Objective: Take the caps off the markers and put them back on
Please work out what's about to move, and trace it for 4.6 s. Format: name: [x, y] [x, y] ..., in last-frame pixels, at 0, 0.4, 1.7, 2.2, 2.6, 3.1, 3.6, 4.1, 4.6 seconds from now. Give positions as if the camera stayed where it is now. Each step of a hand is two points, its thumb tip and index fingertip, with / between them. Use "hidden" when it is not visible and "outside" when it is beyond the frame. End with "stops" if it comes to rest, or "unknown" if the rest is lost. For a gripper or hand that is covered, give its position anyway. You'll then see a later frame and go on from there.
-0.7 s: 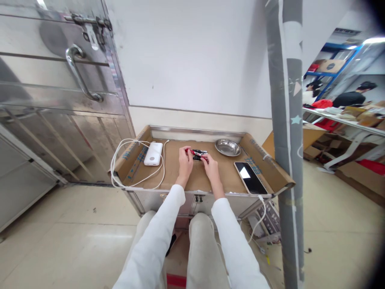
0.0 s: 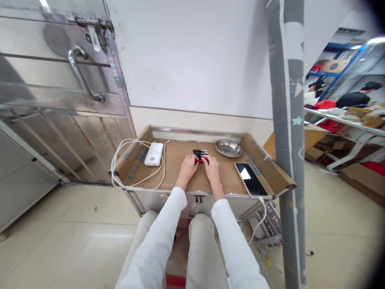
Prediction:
left hand: [197, 162]/[198, 162] [194, 161]/[198, 160] [195, 162]/[197, 162] [188, 161]/[188, 156] stops
right hand: [204, 158]/[201, 157] [202, 162]/[198, 159] [206, 162]/[201, 159] [213, 164]/[210, 160] [211, 164]/[209, 160] stops

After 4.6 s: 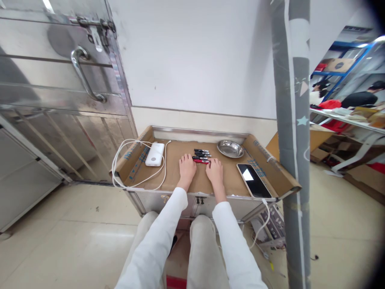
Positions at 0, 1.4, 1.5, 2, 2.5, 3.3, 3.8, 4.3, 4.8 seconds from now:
left hand: [192, 161]/[191, 159] [192, 161]/[191, 159] [192, 162]/[191, 159] [192, 161]/[191, 159] [192, 162]/[191, 159] [194, 158]/[192, 157] [195, 157]/[193, 154] stops

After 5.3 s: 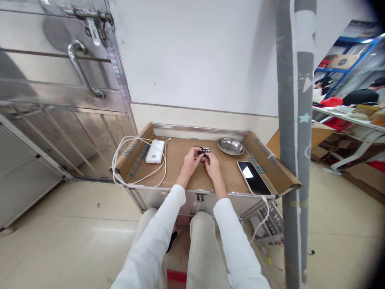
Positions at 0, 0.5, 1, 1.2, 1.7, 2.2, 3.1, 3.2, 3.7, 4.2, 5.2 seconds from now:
left hand: [202, 155]/[201, 151] [200, 153]/[202, 148] [203, 155]/[205, 150] [199, 152]/[200, 148] [194, 150]/[194, 148] [194, 156]/[195, 156] [198, 157]/[200, 156] [200, 158]/[202, 157] [200, 159]/[202, 159] [200, 160]/[202, 160] [204, 159]/[205, 157]

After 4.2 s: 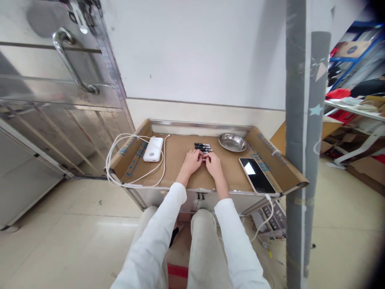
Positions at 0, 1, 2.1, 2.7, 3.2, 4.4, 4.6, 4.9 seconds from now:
red marker cap: hidden [211, 157] [205, 164] [205, 164] hidden hidden hidden hidden
left hand: [200, 157]/[203, 157] [204, 156]/[205, 154] [199, 154]/[203, 151] [193, 162]/[200, 159] [197, 161]/[199, 162] [188, 156]/[189, 153] stops
right hand: [208, 158]/[202, 159] [210, 152]/[205, 154] [215, 153]/[211, 152] [211, 159]/[206, 155] [208, 163]/[201, 157] [212, 158]/[210, 155] stops

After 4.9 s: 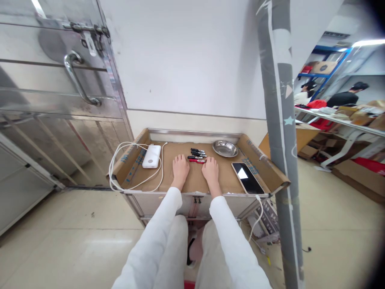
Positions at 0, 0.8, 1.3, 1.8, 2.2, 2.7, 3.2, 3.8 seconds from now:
left hand: [185, 162]/[185, 160] [194, 166]/[196, 165] [192, 164]/[194, 165] [193, 164]/[194, 164] [194, 164]/[193, 164] [193, 158]/[194, 158] [193, 160]/[194, 159] [197, 160]/[197, 160]

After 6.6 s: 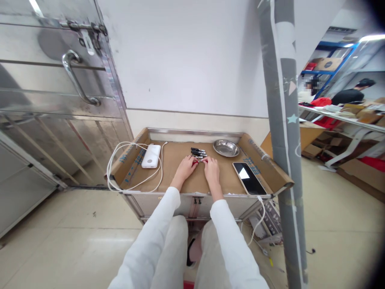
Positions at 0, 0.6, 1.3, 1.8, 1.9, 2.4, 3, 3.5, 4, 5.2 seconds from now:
red marker: [200, 161] [201, 160] [201, 159] [190, 155] [185, 153] [183, 154] [180, 156] stops
left hand: [197, 163]/[198, 162] [196, 161]/[199, 161] [196, 162]/[197, 160] [190, 157]/[189, 156] [184, 157]/[183, 156] [179, 158]/[181, 157] [191, 160]/[193, 159] [190, 160]/[192, 155] [196, 159]/[197, 155] [195, 162]/[194, 161]
right hand: [207, 161]/[203, 161] [209, 159]/[205, 160] [209, 158]/[206, 159] [203, 162]/[201, 150] [205, 162]/[202, 152] [201, 162]/[196, 159] [201, 162]/[200, 161] [206, 160]/[205, 160] stops

